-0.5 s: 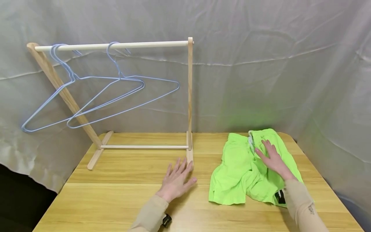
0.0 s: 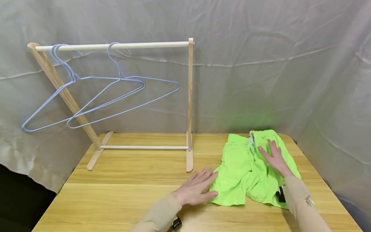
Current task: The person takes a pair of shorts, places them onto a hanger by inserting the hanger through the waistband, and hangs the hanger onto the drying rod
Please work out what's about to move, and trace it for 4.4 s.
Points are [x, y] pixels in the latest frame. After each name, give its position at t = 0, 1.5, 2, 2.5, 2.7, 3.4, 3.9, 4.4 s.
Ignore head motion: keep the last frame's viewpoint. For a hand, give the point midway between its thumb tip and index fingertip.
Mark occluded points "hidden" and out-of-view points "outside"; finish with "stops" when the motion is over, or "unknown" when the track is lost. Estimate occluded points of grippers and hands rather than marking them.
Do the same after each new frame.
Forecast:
neon green shorts: [255, 168] [255, 169] [246, 175] [232, 184] [228, 186] [209, 186] [199, 189] [200, 187]
left hand: [219, 181] [231, 180] [216, 186] [200, 195] [195, 197] [176, 178] [176, 183] [184, 155]
right hand: [266, 143] [263, 155] [255, 162] [245, 173] [245, 174] [231, 176] [232, 158] [232, 150]

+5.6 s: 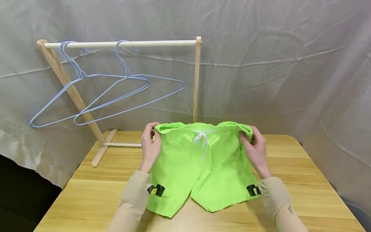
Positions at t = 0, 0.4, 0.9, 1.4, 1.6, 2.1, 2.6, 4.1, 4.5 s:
neon green shorts: [202, 164] [198, 179] [198, 179] [197, 179] [197, 180] [196, 180] [194, 180] stops
left hand: [162, 131] [171, 160] [178, 163] [177, 161] [174, 161] [162, 150] [157, 148] [159, 144] [136, 112]
right hand: [241, 134] [231, 167] [227, 164] [228, 166] [230, 166] [232, 165] [228, 175] [232, 168] [232, 167]

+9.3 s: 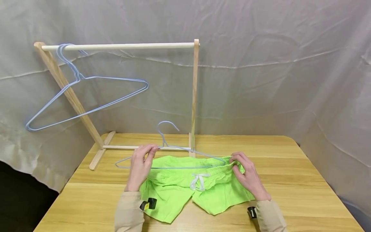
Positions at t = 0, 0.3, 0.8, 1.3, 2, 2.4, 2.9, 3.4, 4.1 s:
light blue wire hanger: [168, 157] [174, 159] [183, 161] [189, 162] [195, 165] [199, 165] [199, 165] [207, 168] [222, 166]
left hand: [160, 149] [165, 150] [175, 154] [181, 155] [188, 158] [190, 159] [191, 158] [199, 162] [204, 169]
right hand: [233, 164] [232, 164] [229, 164] [228, 162] [225, 160] [225, 159] [225, 160] [218, 162] [228, 155]

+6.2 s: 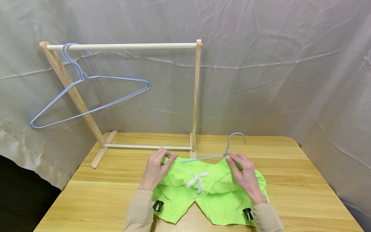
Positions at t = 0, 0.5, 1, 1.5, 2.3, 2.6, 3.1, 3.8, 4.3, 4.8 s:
neon green shorts: [202, 189] [202, 191] [202, 191] [202, 190] [200, 190] [199, 188] [197, 187] [195, 189] [189, 185] [180, 179]
light blue wire hanger: [223, 169] [215, 172] [210, 175] [208, 173] [198, 168] [195, 166] [192, 164] [191, 165] [187, 157] [177, 148]
left hand: [176, 158] [193, 165] [198, 167] [195, 164] [182, 157] [179, 156] [174, 154] [172, 153] [167, 147] [158, 136]
right hand: [228, 158] [221, 160] [215, 162] [218, 161] [228, 158] [232, 158] [234, 156] [232, 155] [226, 149] [208, 128]

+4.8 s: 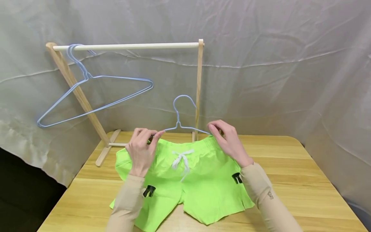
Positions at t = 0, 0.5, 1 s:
neon green shorts: [183, 177] [171, 166] [159, 156]
light blue wire hanger: [179, 146] [164, 134] [151, 125]
left hand: [161, 134] [146, 122] [134, 115]
right hand: [210, 127] [200, 95] [196, 96]

